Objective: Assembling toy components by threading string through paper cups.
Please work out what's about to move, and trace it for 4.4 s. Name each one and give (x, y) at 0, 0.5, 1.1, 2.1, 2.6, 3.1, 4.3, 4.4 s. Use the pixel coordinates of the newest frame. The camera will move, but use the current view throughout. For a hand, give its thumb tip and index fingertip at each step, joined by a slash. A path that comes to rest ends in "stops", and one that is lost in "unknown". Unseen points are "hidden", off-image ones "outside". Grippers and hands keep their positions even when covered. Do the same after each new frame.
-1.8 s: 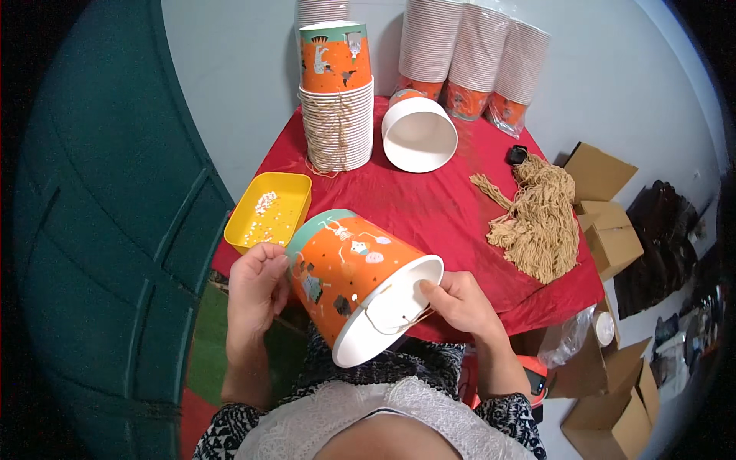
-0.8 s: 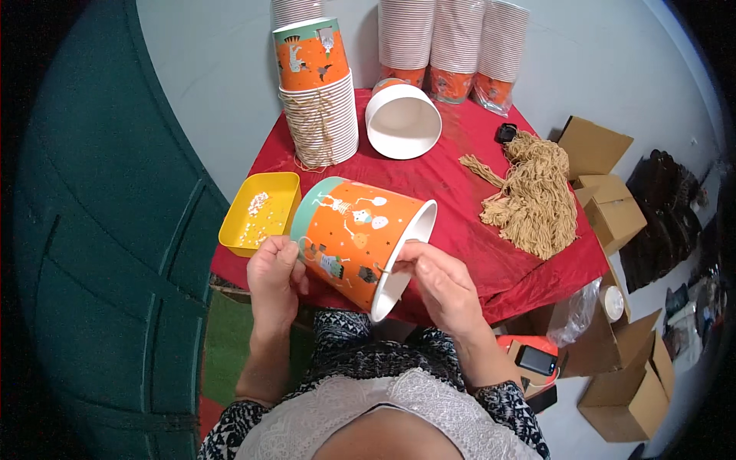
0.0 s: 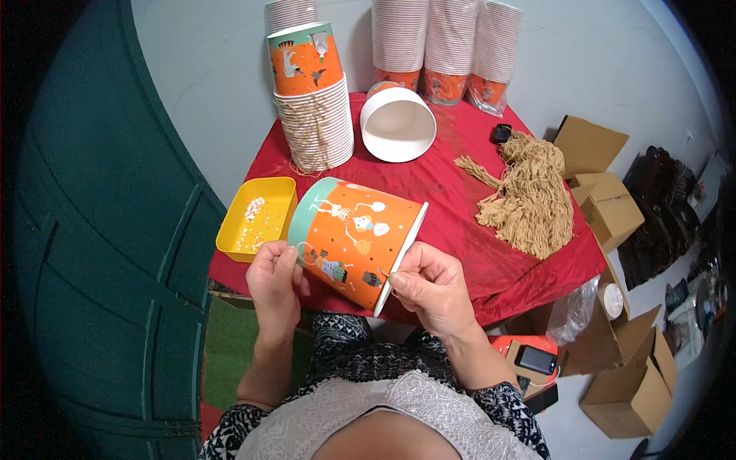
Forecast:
orange printed paper cup: (357, 242) (349, 227) (345, 256) (359, 268) (356, 267) (356, 275) (342, 254) (337, 252)
tan string: (388, 275) (388, 272) (412, 267) (430, 263) (421, 258) (416, 272) hidden hidden
left hand: (291, 247)/(295, 251) (282, 251)/(285, 251) (269, 221)/(279, 232) (288, 279)/(289, 276) (286, 283)/(286, 278) (289, 278)/(287, 274) (262, 277)/(255, 277) (259, 279)/(253, 278)
right hand: (395, 276)/(396, 273) (392, 273)/(402, 277) (385, 335)/(383, 334) (451, 236)/(418, 256) (432, 253)/(422, 266) (424, 268)/(422, 279) (406, 296)/(399, 313) (402, 293)/(394, 306)

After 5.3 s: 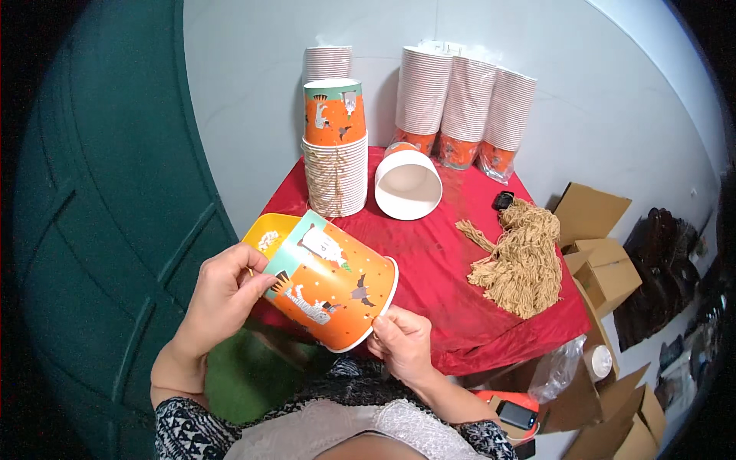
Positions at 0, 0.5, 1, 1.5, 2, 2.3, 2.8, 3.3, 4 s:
orange printed paper cup: (331, 282) (260, 165) (274, 78) (309, 63) (331, 79) (335, 93) (334, 99) (335, 107) (334, 109)
left hand: (267, 277)/(260, 277) (207, 160)/(202, 164) (235, 59)/(231, 60) (284, 38)/(280, 40) (317, 49)/(314, 51) (319, 67)/(316, 68) (324, 68)/(321, 69) (322, 79)/(319, 80) (321, 86)/(316, 85)
right hand: (376, 317)/(363, 323) (413, 288)/(407, 270) (411, 299)/(403, 297) (410, 304)/(402, 305) stops

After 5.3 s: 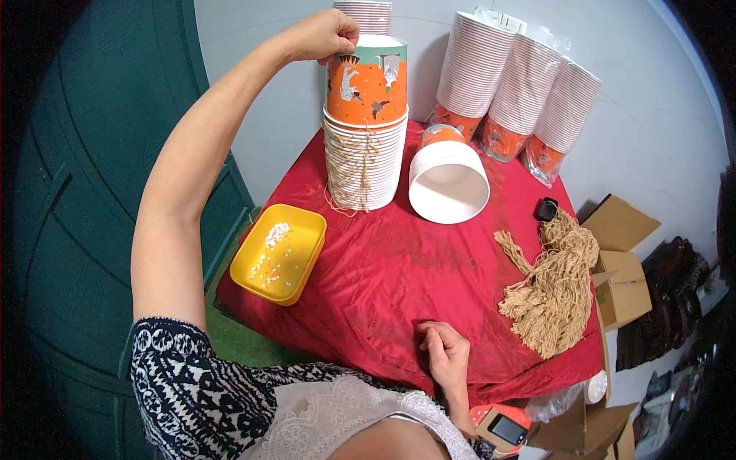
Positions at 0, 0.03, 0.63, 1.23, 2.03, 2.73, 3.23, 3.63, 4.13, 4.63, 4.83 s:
left hand: (351, 46)/(343, 50) (351, 46)/(343, 50) (350, 47)/(343, 49) (352, 48)/(347, 51) (414, 48)/(396, 52) (417, 31)/(409, 21) (416, 174)/(405, 171) (411, 185)/(400, 186) (408, 190)/(401, 192) (403, 198)/(406, 183) (408, 206)/(414, 182)
right hand: (430, 331)/(422, 329) (430, 331)/(422, 329) (429, 332)/(422, 330) (430, 333)/(423, 329) (430, 333)/(421, 333) (428, 330)/(422, 328) (479, 250)/(476, 245) (484, 199)/(491, 196) (479, 199)/(484, 199) (477, 213)/(482, 189) (484, 217)/(490, 191)

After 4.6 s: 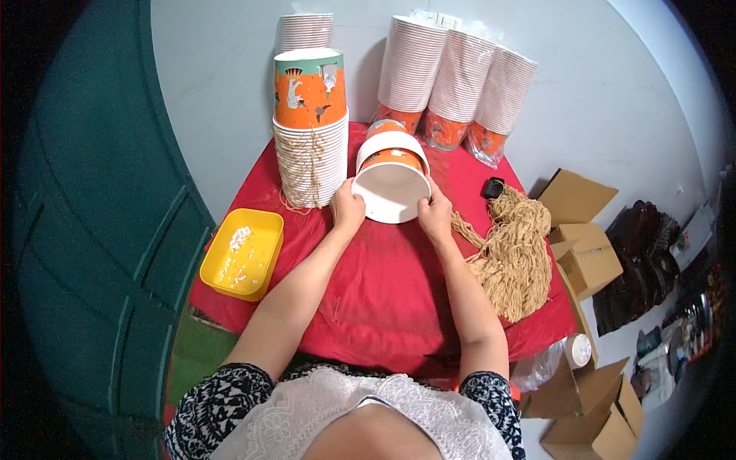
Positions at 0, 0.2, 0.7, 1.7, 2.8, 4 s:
orange printed paper cup: (391, 187) (395, 191) (387, 227) (368, 255) stops
left hand: (353, 193)/(355, 179) (358, 198)/(362, 177) (334, 212)/(338, 188) (282, 282)/(293, 275) (292, 293)/(303, 293) (297, 293)/(307, 294)
right hand: (424, 198)/(427, 176) (431, 200)/(433, 175) (434, 220)/(423, 221) (508, 272)/(506, 272) (480, 255)/(478, 251) (481, 244)/(481, 242)

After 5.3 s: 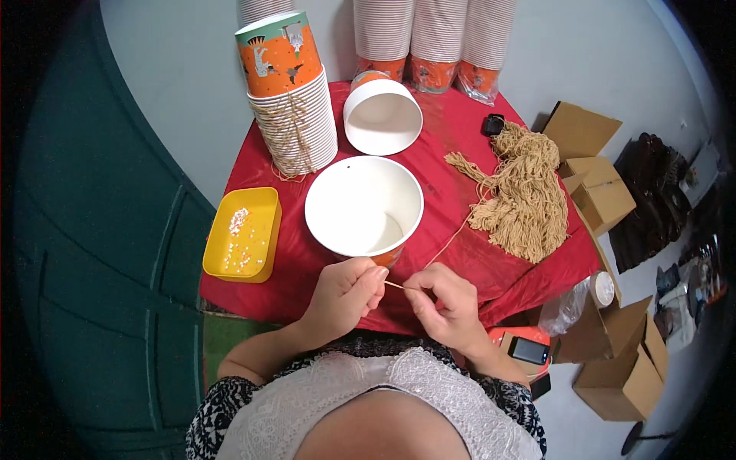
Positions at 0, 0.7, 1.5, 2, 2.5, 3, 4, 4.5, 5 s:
orange printed paper cup: (365, 212) (365, 212) (365, 212) (365, 212) (366, 203) (364, 205) (347, 174) (345, 178) (338, 182)
tan string: (436, 255) (432, 260) (439, 248) (441, 246) (443, 245) (406, 254) (462, 223) stops
left hand: (379, 271)/(376, 297) (363, 294)/(364, 291) (336, 276)/(335, 274) (349, 228)/(360, 205) (378, 245)/(369, 250) (373, 235)/(362, 240) (364, 228)/(363, 223) (370, 218)/(363, 220) (372, 208)/(370, 215)
right hand: (410, 292)/(411, 288) (390, 303)/(397, 306) (396, 275)/(409, 287) (393, 259)/(402, 271) (388, 258)/(396, 263) (401, 255)/(408, 226) (386, 215)/(392, 215) (389, 211)/(391, 205) (385, 219)/(390, 217)

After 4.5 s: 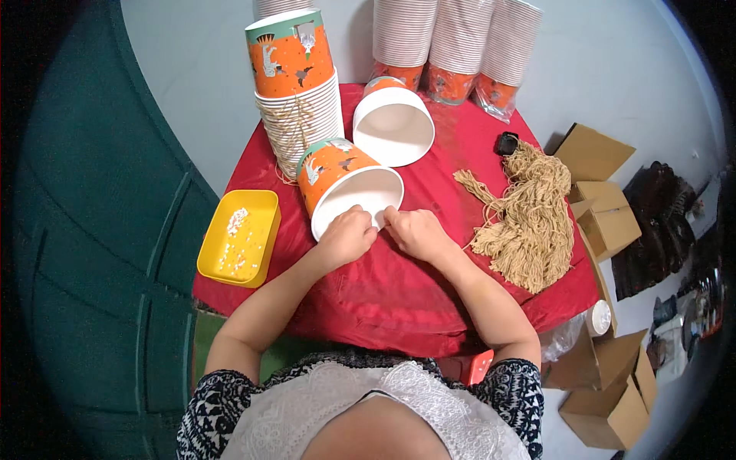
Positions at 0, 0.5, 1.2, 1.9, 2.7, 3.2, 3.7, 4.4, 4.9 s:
tan string: (465, 246) (461, 249) (407, 254) (395, 254) (389, 252) stops
left hand: (371, 231)/(363, 233) (374, 222)/(371, 228) (379, 233)/(378, 235) (374, 233)/(373, 231) (377, 228)/(370, 230) (375, 230)/(373, 230) (378, 230)/(373, 231) (377, 230)/(379, 224) (373, 229)/(373, 223)
right hand: (391, 226)/(393, 220) (386, 234)/(391, 232) (393, 229)/(396, 240) (391, 226)/(390, 218) (386, 227)/(391, 223) (386, 235)/(385, 231) (387, 221)/(390, 220) (388, 221)/(387, 217) (386, 221)/(385, 216)

